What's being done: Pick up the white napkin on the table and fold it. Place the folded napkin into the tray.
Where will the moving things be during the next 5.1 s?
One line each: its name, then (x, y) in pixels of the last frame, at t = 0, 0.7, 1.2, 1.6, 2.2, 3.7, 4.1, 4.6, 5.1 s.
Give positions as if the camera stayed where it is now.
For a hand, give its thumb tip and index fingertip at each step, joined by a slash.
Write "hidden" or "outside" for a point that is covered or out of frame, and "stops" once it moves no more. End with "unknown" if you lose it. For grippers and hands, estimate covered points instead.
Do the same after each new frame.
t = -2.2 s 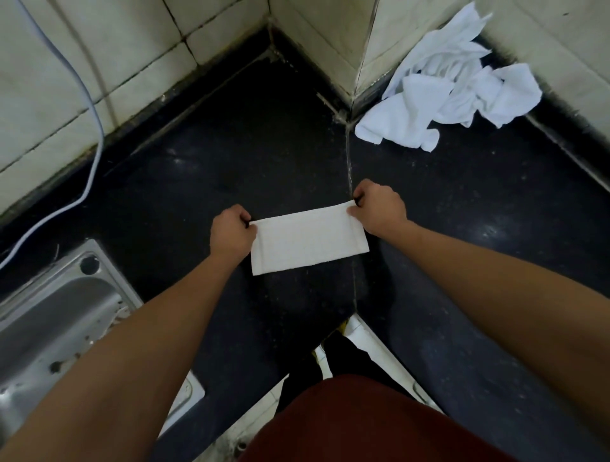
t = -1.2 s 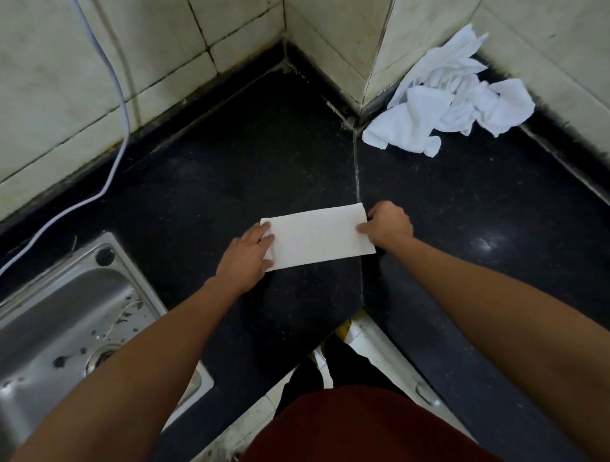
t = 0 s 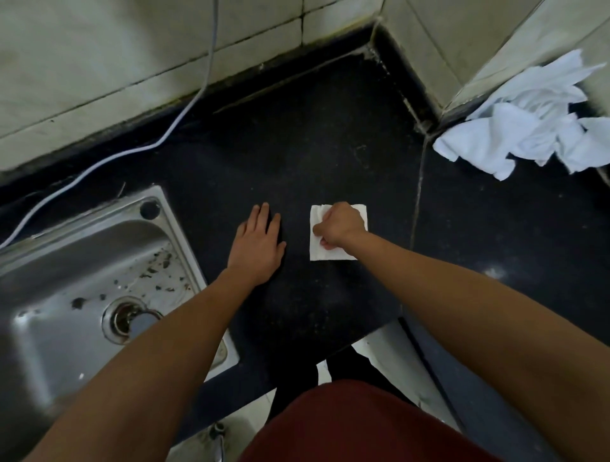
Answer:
white cloth napkin: (335, 238) (332, 233) (341, 232) (339, 234) (376, 262) outside hidden hidden hidden
left hand: (284, 238)/(274, 209) (305, 241)/(311, 223) (321, 250)/(323, 220) (293, 261)/(294, 246) (292, 252)/(294, 244) outside unknown
right hand: (314, 231)/(323, 227) (342, 224)/(341, 217) (359, 223)/(361, 206) (328, 217)/(344, 197) (373, 251)/(378, 244) outside unknown

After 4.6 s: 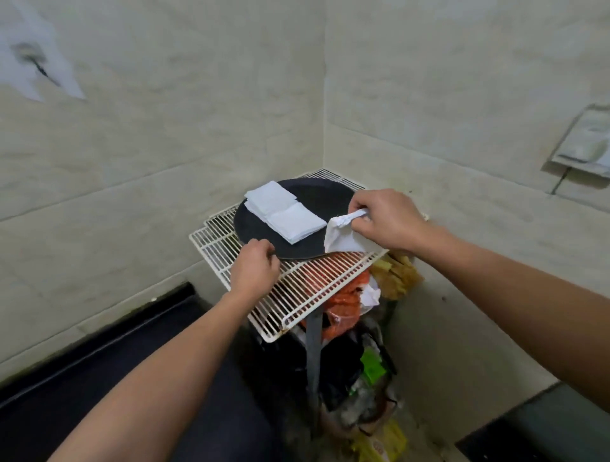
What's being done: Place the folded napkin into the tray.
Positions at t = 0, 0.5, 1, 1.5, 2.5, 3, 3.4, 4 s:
white cloth napkin: (347, 236) (329, 212) (304, 209) (300, 202) (296, 212) (295, 218) (298, 216) hidden
left hand: (274, 253)/(273, 248) (289, 231)/(288, 228) (293, 234)/(282, 222) (297, 220)/(292, 222) (283, 220)/(276, 220) (288, 224)/(280, 217) (239, 246)/(232, 246) outside
right hand: (353, 217)/(351, 216) (319, 198)/(319, 198) (292, 194)/(292, 197) (291, 187)/(291, 190) (284, 195)/(282, 188) (301, 207)/(294, 199) (279, 196)/(274, 191) outside

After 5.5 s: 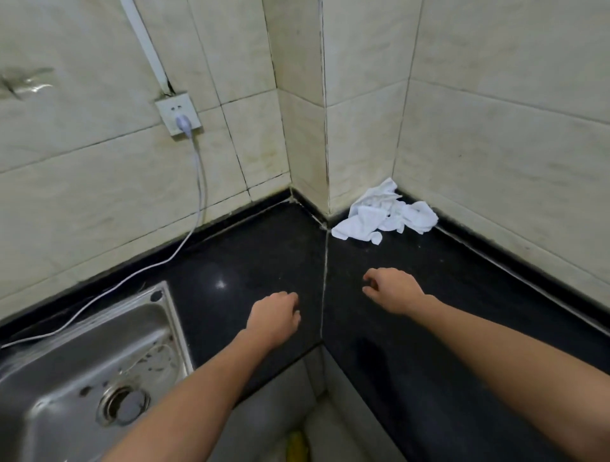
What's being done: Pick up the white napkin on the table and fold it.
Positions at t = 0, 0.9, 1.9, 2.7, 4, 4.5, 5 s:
white cloth napkin: (359, 225) (362, 225) (319, 283) (321, 295) (312, 293) (318, 308) (318, 309)
left hand: (299, 307)/(295, 304) (285, 257)/(284, 257) (269, 282)/(269, 283) (297, 280)/(288, 286) (280, 296)/(277, 294) (283, 274)/(284, 269) (281, 264)/(280, 261)
right hand: (364, 285)/(365, 278) (355, 232)/(366, 230) (321, 287)/(325, 294) (342, 274)/(343, 276) (341, 281)/(344, 281) (342, 263)/(342, 258) (346, 257)/(349, 257)

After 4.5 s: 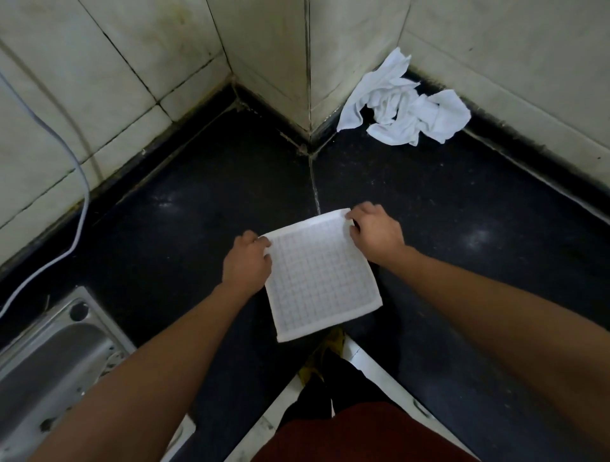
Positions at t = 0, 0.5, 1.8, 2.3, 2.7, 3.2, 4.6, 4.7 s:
white cloth napkin: (319, 275) (317, 268) (311, 260) (308, 245) (308, 248) (312, 242) (306, 246) (295, 249)
left hand: (268, 254)/(266, 243) (258, 234)/(254, 228) (276, 307)/(282, 297) (255, 235)/(263, 233) (254, 247)/(260, 238) (257, 236)/(264, 231) (267, 265)/(264, 245) (256, 269)/(252, 254)
right hand: (352, 224)/(348, 212) (349, 205)/(352, 201) (369, 280)/(366, 280) (343, 220)/(345, 219) (338, 226)/(343, 218) (346, 212)/(349, 202) (334, 228)/(342, 229) (318, 233)/(326, 230)

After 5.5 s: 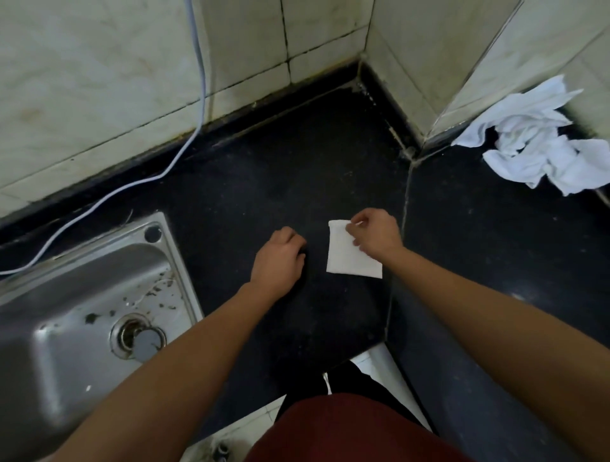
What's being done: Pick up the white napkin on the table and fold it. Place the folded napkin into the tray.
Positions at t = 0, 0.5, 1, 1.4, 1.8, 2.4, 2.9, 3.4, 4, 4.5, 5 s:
white cloth napkin: (352, 251) (357, 249) (354, 254) (349, 264) (437, 328) outside outside hidden hidden hidden hidden
left hand: (302, 253)/(302, 240) (338, 261)/(342, 230) (308, 275)/(308, 261) (288, 288)/(287, 285) (340, 293)/(337, 283) outside unknown
right hand: (347, 227)/(351, 226) (373, 234)/(376, 237) (356, 240)/(363, 225) (346, 255)/(360, 251) (450, 332)/(462, 318) outside unknown

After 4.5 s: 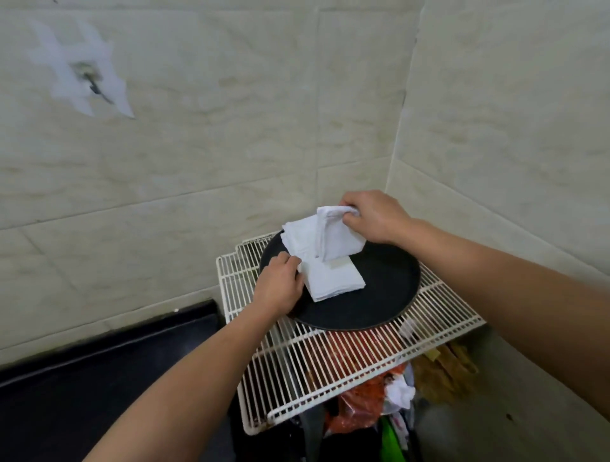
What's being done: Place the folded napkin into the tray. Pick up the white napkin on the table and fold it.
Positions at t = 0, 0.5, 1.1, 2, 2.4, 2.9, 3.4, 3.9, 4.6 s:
white cloth napkin: (338, 233) (317, 228) (315, 230) (303, 240) (322, 222) (322, 222) hidden hidden hidden
left hand: (299, 271)/(298, 261) (306, 234)/(294, 222) (294, 247)/(289, 238) (280, 251)/(286, 244) (236, 267)/(235, 263) outside unknown
right hand: (348, 213)/(344, 216) (314, 205)/(311, 206) (308, 205)/(303, 204) (299, 229)/(296, 217) (267, 225)/(269, 220) outside/(63, 452) unknown

